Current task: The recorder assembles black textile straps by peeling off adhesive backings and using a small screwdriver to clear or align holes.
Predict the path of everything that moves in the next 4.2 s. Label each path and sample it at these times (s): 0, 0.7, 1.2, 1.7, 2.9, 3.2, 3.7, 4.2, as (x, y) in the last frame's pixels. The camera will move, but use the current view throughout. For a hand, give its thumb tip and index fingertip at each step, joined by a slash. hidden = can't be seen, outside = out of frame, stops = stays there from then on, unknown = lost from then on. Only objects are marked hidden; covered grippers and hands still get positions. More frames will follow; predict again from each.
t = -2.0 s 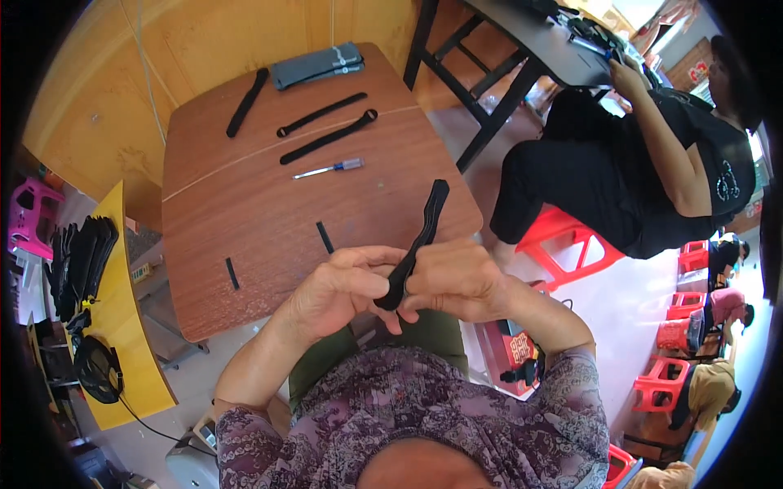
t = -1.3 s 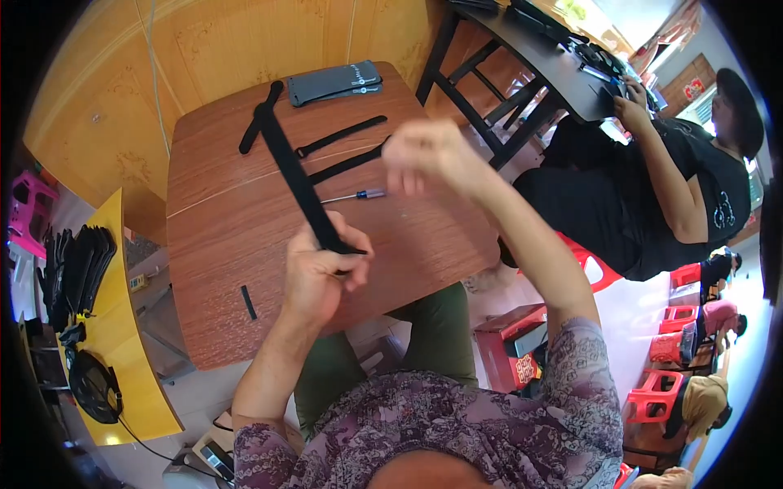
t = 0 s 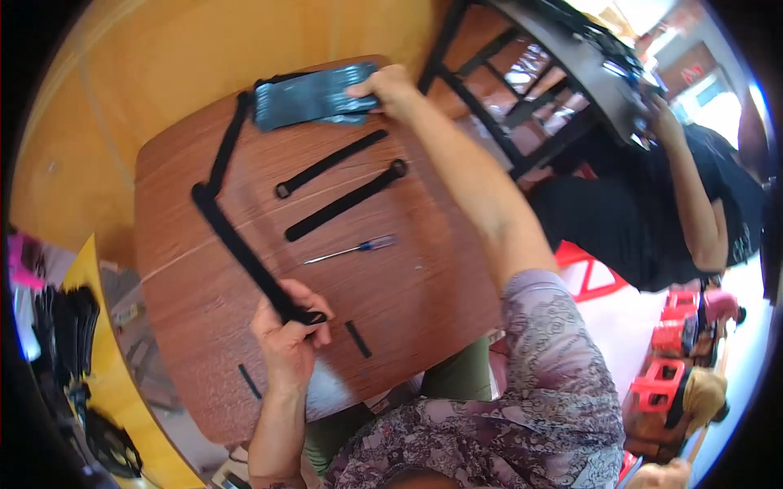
stack of gray printed straps: (316, 97) (354, 90) (372, 66) (477, 81) (605, 96) (597, 89) (597, 87) (626, 98)
left hand: (312, 320)/(300, 290) (313, 312)/(300, 284) (310, 310)/(298, 285) (312, 309)/(298, 284) (307, 303)/(293, 279) (307, 304)/(294, 280) (307, 307)/(295, 281) (309, 292)/(295, 278)
right hand: (346, 91)/(355, 81) (382, 116)/(392, 86) (401, 91)/(410, 71) (514, 128)/(520, 107) (627, 110)/(631, 115) (621, 108)/(637, 122) (634, 110)/(648, 128) (582, 84)/(598, 65)

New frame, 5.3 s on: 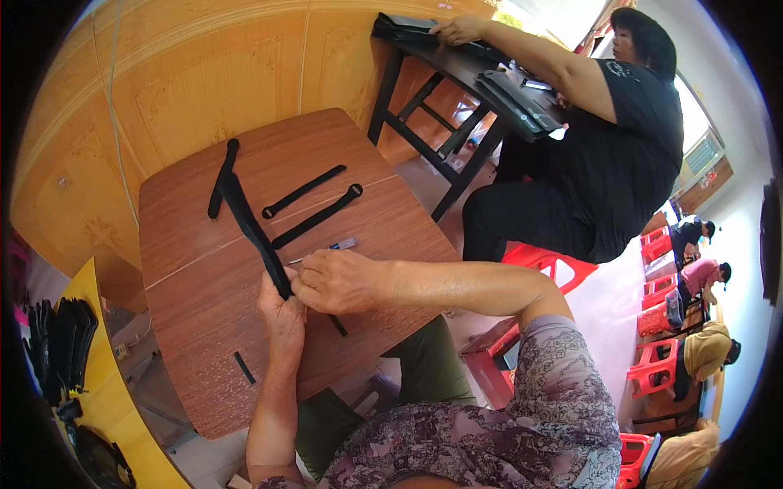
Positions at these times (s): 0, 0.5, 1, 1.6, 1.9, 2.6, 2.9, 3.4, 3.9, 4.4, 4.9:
bundle of black straps: (257, 236) (332, 231) (179, 341) (169, 366) (181, 359) (190, 343) (187, 346) (194, 342) (234, 339) (270, 320) (315, 351)
single black strap with gray printed side: hidden (369, 177) (294, 217) (223, 262) (222, 273) (224, 259) (226, 220) (217, 270) (225, 273) stops
left hand: (306, 275)/(295, 275) (333, 280)/(328, 284) (220, 373)/(222, 376) (175, 391)/(199, 373) (179, 373)/(204, 356) (187, 361)/(215, 350) (185, 363)/(212, 354) (196, 359)/(221, 351) (259, 371)/(271, 353) (276, 329)/(295, 319) (332, 353)/(338, 343)
right hand: (314, 293)/(309, 281) (401, 142)/(400, 144) (436, 104)/(434, 105) (251, 244)/(254, 252) (254, 270)/(267, 269) (252, 281)/(253, 272) (240, 268)/(241, 256) (251, 283)/(248, 265) (429, 76)/(449, 46) (354, 333)/(339, 306) (386, 398)/(378, 375)

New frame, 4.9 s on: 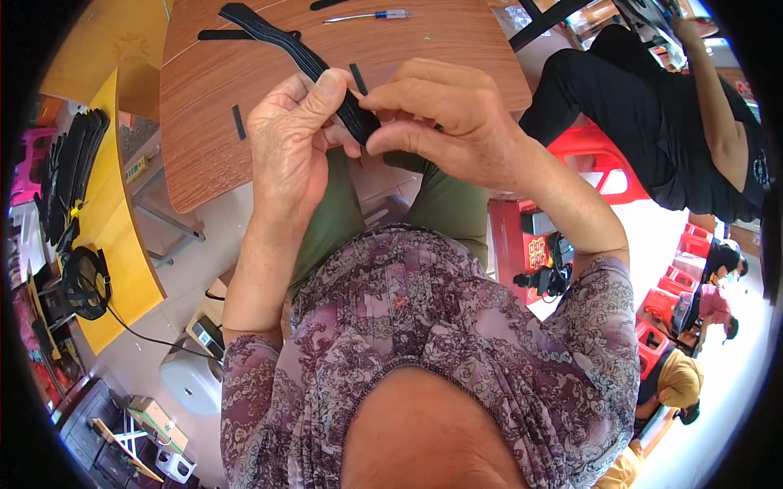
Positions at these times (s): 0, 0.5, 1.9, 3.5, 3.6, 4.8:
bundle of black straps: (308, 64) (335, 58) (360, 70) (352, 69) (352, 68) (364, 68)
left hand: (330, 72)/(345, 76) (375, 85)/(370, 77) (358, 71)/(380, 76) (400, 95)/(370, 68) (399, 95)/(370, 69) (426, 147)/(392, 61)
right hand: (381, 151)/(380, 113) (409, 119)/(400, 102) (464, 122)/(468, 88) (439, 144)/(429, 130) (438, 144)/(430, 131) (430, 145)/(446, 143)

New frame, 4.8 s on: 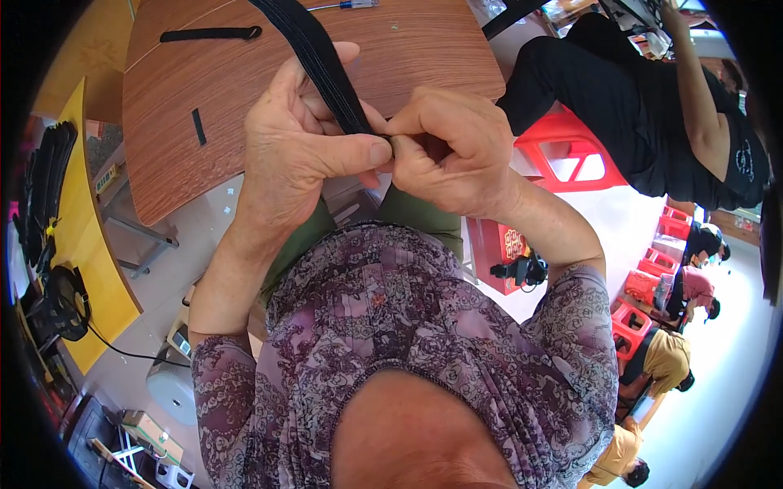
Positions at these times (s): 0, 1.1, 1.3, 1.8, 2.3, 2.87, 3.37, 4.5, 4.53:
bundle of black straps: (321, 61) (329, 69) (325, 73) (320, 59) (333, 67) (323, 67) (313, 70) (362, 51) (359, 50)
left hand: (389, 145)/(352, 52) (377, 119)/(361, 73) (378, 129)/(358, 75) (391, 126)/(364, 80) (389, 153)/(384, 90) (386, 141)/(379, 89) (382, 136)/(373, 86) (354, 123)/(360, 81) (354, 120)/(358, 80)
right hand: (394, 142)/(411, 139) (398, 140)/(408, 133) (395, 141)/(406, 138) (406, 145)/(421, 140) (414, 135)/(404, 134) (413, 129)/(406, 126) (408, 131)/(398, 127) (401, 110)/(398, 107) (399, 109)/(393, 107)

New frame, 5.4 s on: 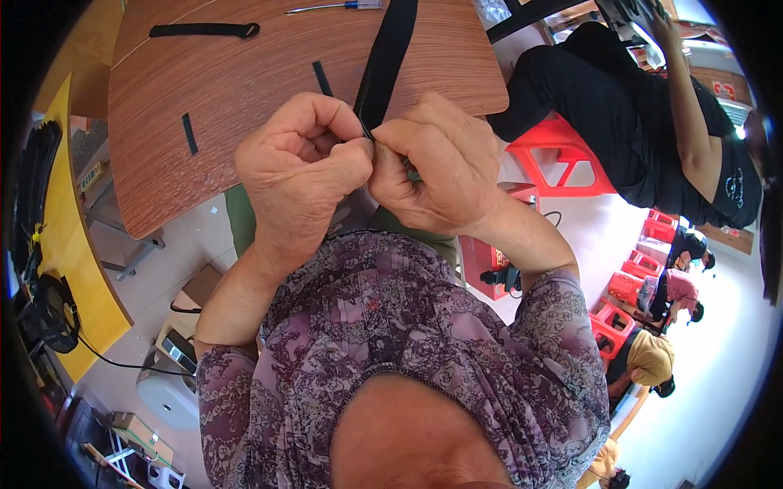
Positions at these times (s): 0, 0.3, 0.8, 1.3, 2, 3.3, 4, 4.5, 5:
bundle of black straps: (385, 61) (397, 62) (359, 60) (292, 82) (354, 58) (387, 88) (382, 89) (383, 85) (395, 87)
left hand: (364, 141)/(358, 127) (349, 141)/(348, 130) (355, 136)/(359, 124) (273, 157)/(280, 147) (333, 155)/(346, 142) (365, 163)/(364, 160) (362, 166)/(361, 160) (355, 161)/(363, 148) (372, 161)/(389, 153)
right hand: (389, 144)/(391, 137) (385, 138)/(387, 137) (390, 121)/(393, 123) (515, 63)/(498, 54) (375, 162)/(384, 144) (407, 177)/(407, 162) (400, 177)/(395, 165) (390, 175)/(391, 167) (393, 164)/(383, 163)

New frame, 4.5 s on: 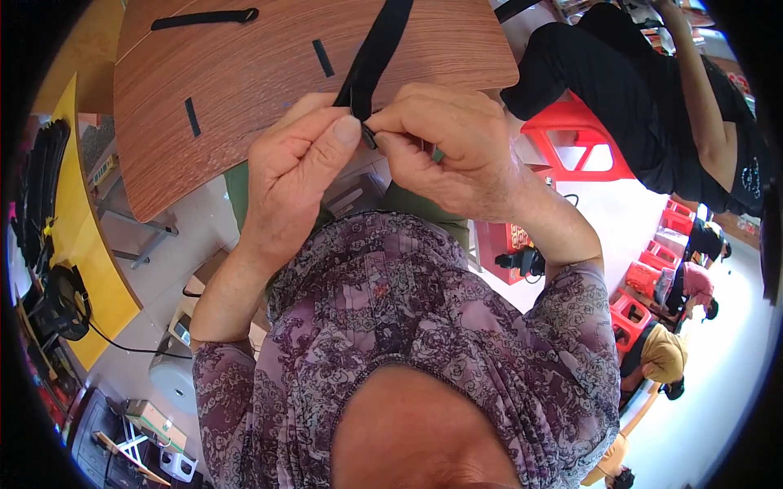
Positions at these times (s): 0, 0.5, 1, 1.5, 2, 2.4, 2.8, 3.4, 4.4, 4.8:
bundle of black straps: (377, 51) (388, 52) (391, 57) (391, 60) (384, 61) (401, 57) (419, 51) (427, 35) (440, 49) (437, 57)
left hand: (351, 130)/(362, 118) (366, 127)/(386, 120) (358, 131)/(382, 121) (353, 127)/(380, 129) (352, 123)/(375, 123) (368, 123)/(391, 126) (369, 121)/(384, 126) (395, 114)/(416, 106) (399, 123)/(422, 110) (398, 129)/(408, 129)
right hand: (387, 142)/(388, 134) (391, 132)/(378, 128) (389, 128)/(379, 122) (386, 135)/(390, 126) (382, 133)/(389, 130) (390, 122)/(395, 119) (397, 134)/(399, 127) (412, 131)/(419, 119) (427, 126)/(435, 114) (417, 133)/(428, 126)

